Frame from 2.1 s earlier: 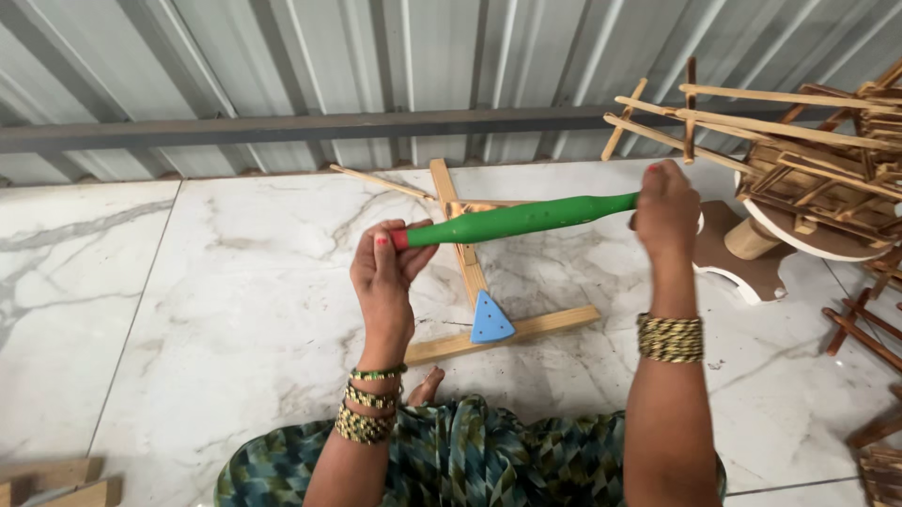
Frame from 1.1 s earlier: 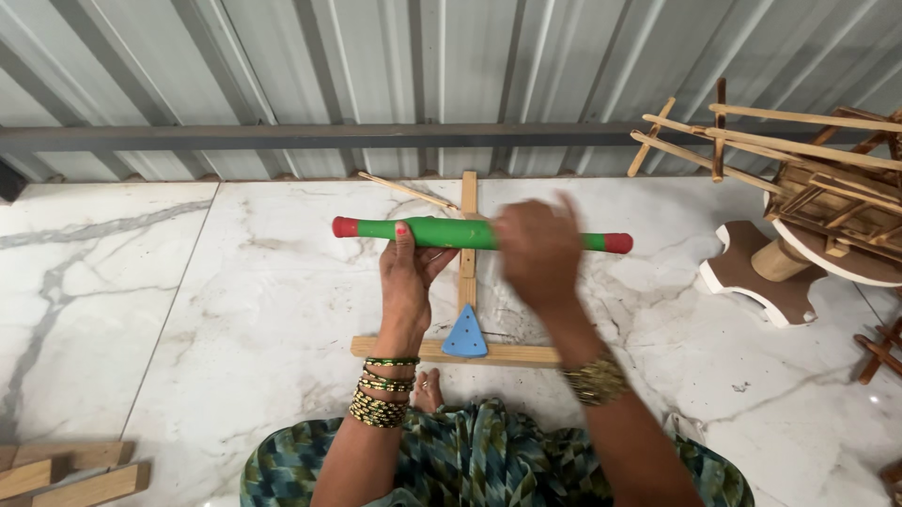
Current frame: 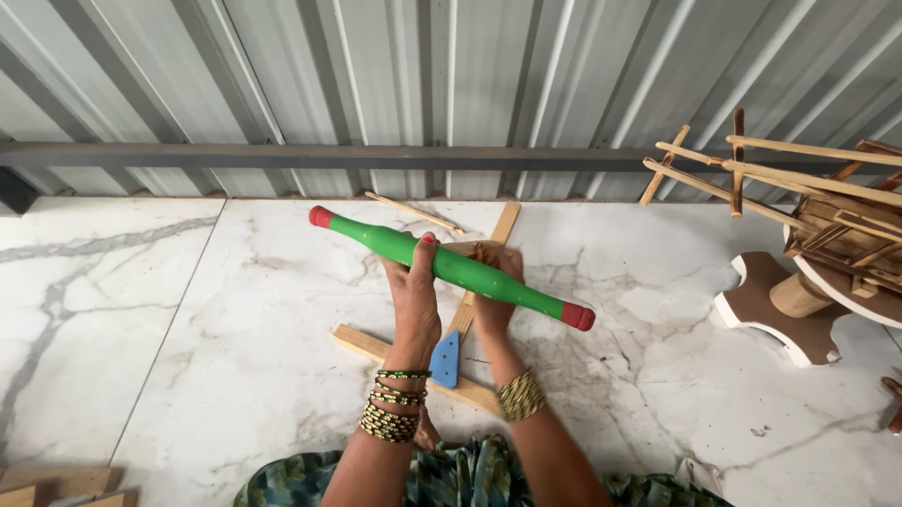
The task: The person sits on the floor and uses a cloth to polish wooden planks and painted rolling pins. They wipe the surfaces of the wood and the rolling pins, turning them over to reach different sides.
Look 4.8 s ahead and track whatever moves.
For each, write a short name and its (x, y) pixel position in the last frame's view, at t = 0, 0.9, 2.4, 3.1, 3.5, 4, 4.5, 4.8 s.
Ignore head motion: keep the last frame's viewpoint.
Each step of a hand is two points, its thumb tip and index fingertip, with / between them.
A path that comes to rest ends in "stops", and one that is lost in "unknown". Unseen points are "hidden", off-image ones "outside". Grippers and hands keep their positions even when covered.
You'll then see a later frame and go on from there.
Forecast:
wooden walker frame with green handle: (458, 273) (456, 274) (457, 268) (464, 261) (484, 232) (477, 225) (469, 223) (485, 236)
small brown polishing cloth: (488, 255) (483, 256) (549, 301) (483, 349) (534, 259) (513, 255) (489, 231) (570, 305)
left hand: (427, 237)/(413, 234) (430, 245)/(447, 233) (426, 234)/(457, 245) (456, 217)/(440, 200) (467, 209)/(469, 191) (470, 242)/(450, 199) (452, 243)/(450, 209) (450, 243)/(443, 203)
right hand: (472, 256)/(477, 246) (481, 251)/(465, 248) (552, 303)/(545, 289) (491, 310)/(475, 285) (546, 261)/(538, 234) (520, 254)/(521, 240) (499, 246)/(495, 237) (570, 307)/(569, 298)

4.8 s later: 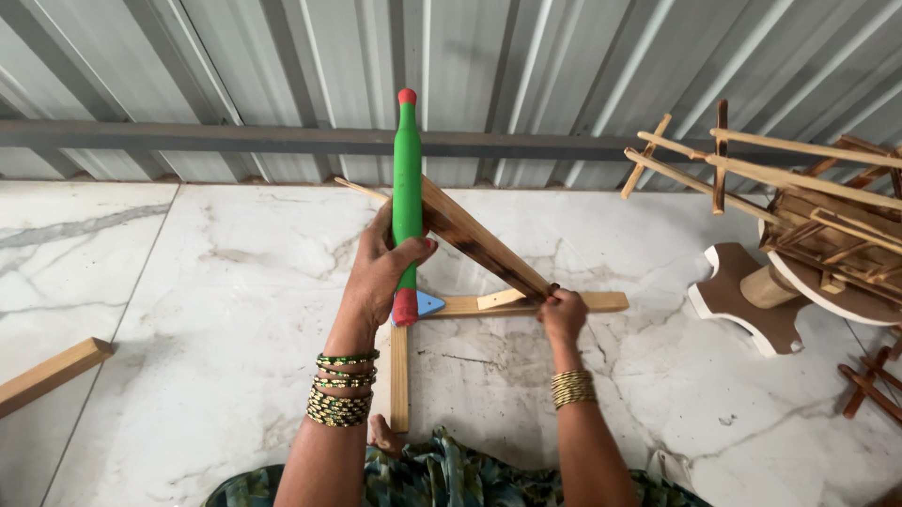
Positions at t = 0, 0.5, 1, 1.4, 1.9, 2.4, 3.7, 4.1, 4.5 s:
wooden walker frame with green handle: (462, 234) (424, 221) (456, 230) (455, 228) (456, 229) (457, 231) (427, 216) (460, 229) (462, 233)
small brown polishing cloth: (547, 296) (417, 178) (513, 251) (493, 234) (503, 245) (534, 268) (442, 183) (532, 263) (543, 288)
right hand: (547, 299)/(546, 289) (439, 200)/(433, 181) (516, 248)/(512, 236) (505, 245)/(492, 232) (505, 248)/(500, 240) (541, 270)/(534, 259) (457, 212)/(449, 192) (539, 266)/(531, 251) (545, 279)/(538, 273)

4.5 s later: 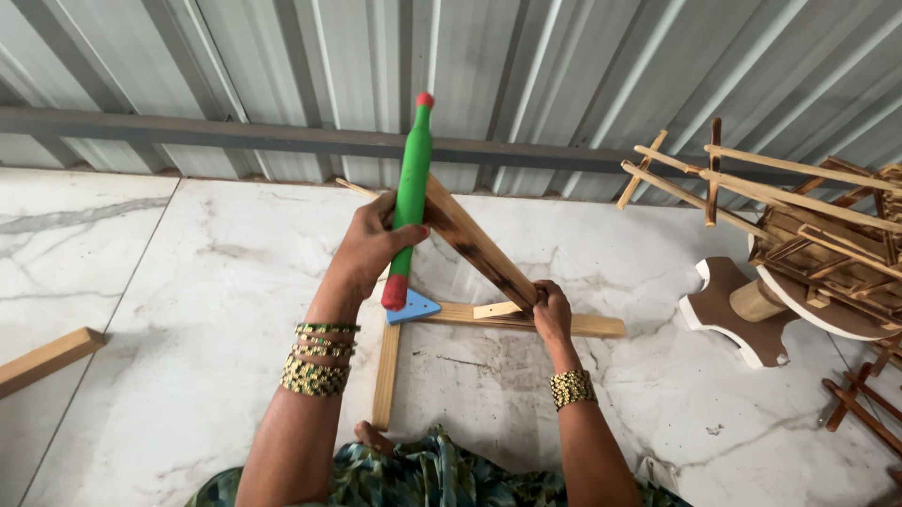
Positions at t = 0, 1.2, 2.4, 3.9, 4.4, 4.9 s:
wooden walker frame with green handle: (462, 235) (402, 265) (423, 284) (423, 283) (428, 283) (471, 318)
small brown polishing cloth: (538, 294) (390, 221) (520, 338) (522, 346) (531, 348) (385, 232)
left hand: (425, 233)/(423, 203) (357, 273)/(347, 223) (352, 273)/(339, 211) (342, 281)/(342, 208) (352, 272)/(347, 207) (352, 286)/(340, 218)
right hand: (540, 285)/(533, 280) (404, 210)/(395, 209) (519, 339)/(522, 337) (513, 336)/(516, 329) (535, 350)/(539, 340) (408, 250)/(402, 227)

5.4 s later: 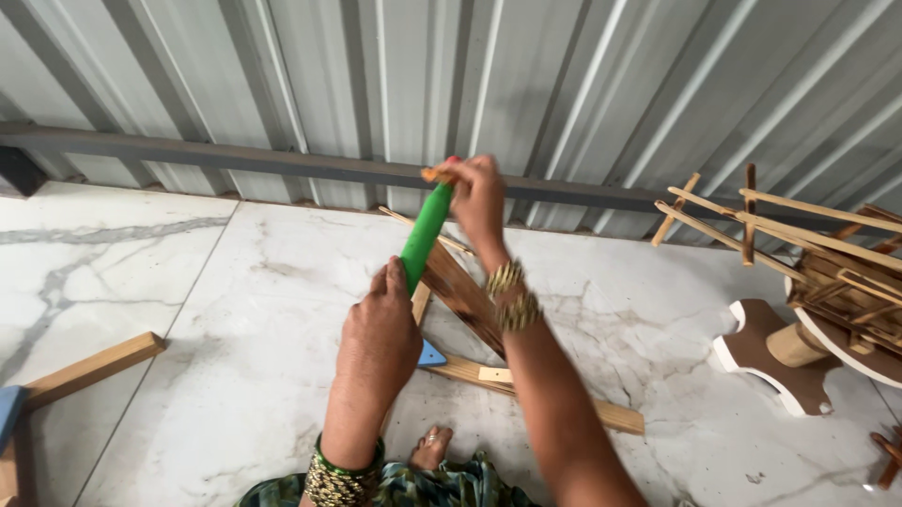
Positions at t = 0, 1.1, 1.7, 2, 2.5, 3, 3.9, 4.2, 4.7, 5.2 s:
wooden walker frame with green handle: (458, 289) (452, 287) (456, 273) (461, 293) (466, 296) (445, 285) (413, 277) (477, 296) (464, 284) (476, 296)
small brown polishing cloth: (437, 175) (470, 281) (427, 271) (474, 334) (508, 357) (435, 252) hidden hidden (448, 166) (543, 349)
left hand: (396, 310)/(389, 259) (398, 305)/(383, 257) (401, 299)/(383, 252) (399, 302)/(382, 250) (397, 302)/(379, 253) (403, 308)/(378, 257) (346, 295)/(291, 228) (404, 276)/(339, 225) (433, 295)/(397, 254) (418, 295)/(396, 252)
right hand: (459, 178)/(443, 166) (484, 310)/(473, 289) (413, 303)/(408, 291) (493, 339)/(480, 335) (525, 373)/(517, 368) (450, 239)/(447, 233) (400, 236)/(386, 214) (395, 319)/(388, 275) (460, 150)/(444, 165) (548, 337)/(546, 329)

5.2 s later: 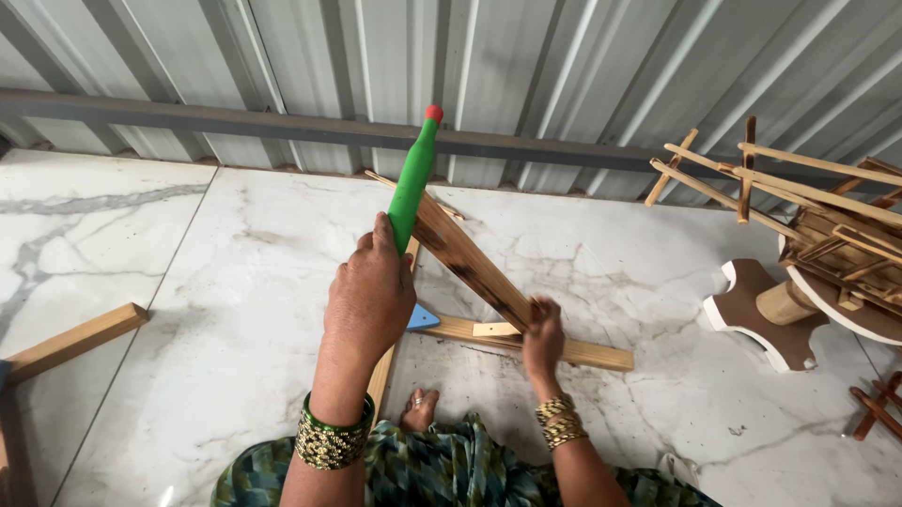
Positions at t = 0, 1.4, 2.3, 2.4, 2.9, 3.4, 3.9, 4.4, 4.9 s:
small brown polishing cloth: (534, 313) (422, 206) hidden hidden hidden (462, 432) (502, 199) (469, 349) (454, 340)
left hand: (402, 260)/(379, 215) (385, 251)/(376, 197) (371, 208)/(358, 181) (365, 205)/(353, 175) (464, 281)/(406, 244) (447, 319)/(441, 306) (441, 360)/(438, 343) (440, 339)/(439, 316) (429, 329)/(434, 309)
right hand: (539, 301)/(537, 293) (440, 186)/(426, 223) (522, 377)/(531, 356) (520, 376)/(531, 356) (526, 386)/(545, 367) (470, 440)/(465, 401) (504, 202)/(503, 189) (464, 352)/(465, 357) (445, 336)/(444, 331)

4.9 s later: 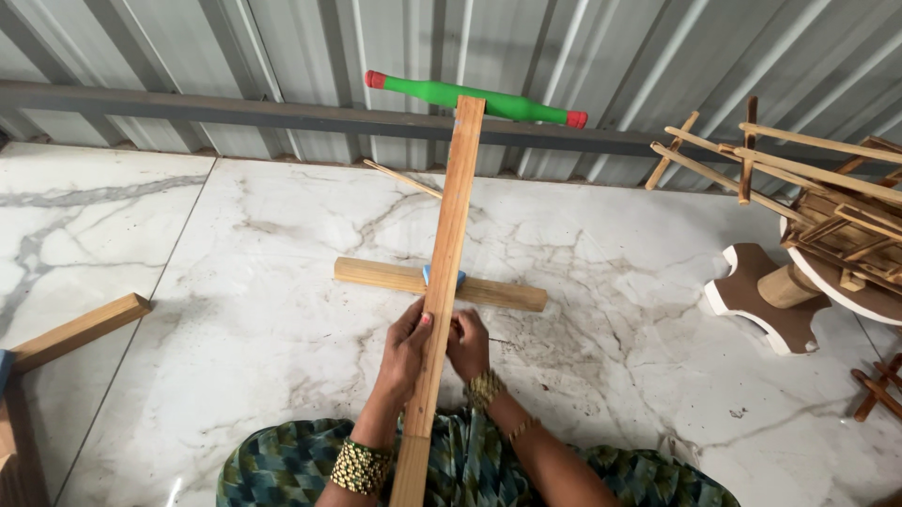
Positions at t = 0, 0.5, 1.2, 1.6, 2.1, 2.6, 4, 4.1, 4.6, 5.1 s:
small brown polishing cloth: (455, 327) hidden hidden hidden hidden hidden (493, 319) (493, 319) (470, 269) (466, 275)
left hand: (429, 315)/(435, 295) (433, 323)/(434, 303) (432, 332)/(432, 313) (436, 342)/(439, 329) (434, 333)/(439, 333) (433, 335)/(441, 348) (436, 308)/(440, 327) (438, 304)/(441, 325) (438, 316)/(440, 334) (443, 316)/(448, 331)
right hand: (446, 323)/(445, 318) (427, 283)/(433, 280) (461, 280)/(461, 269) (513, 286)/(512, 278) (502, 286)/(496, 278) (434, 268)/(435, 264) (522, 299)/(525, 299) (509, 298)/(511, 297) (480, 256)/(482, 254) (469, 295)/(463, 280)

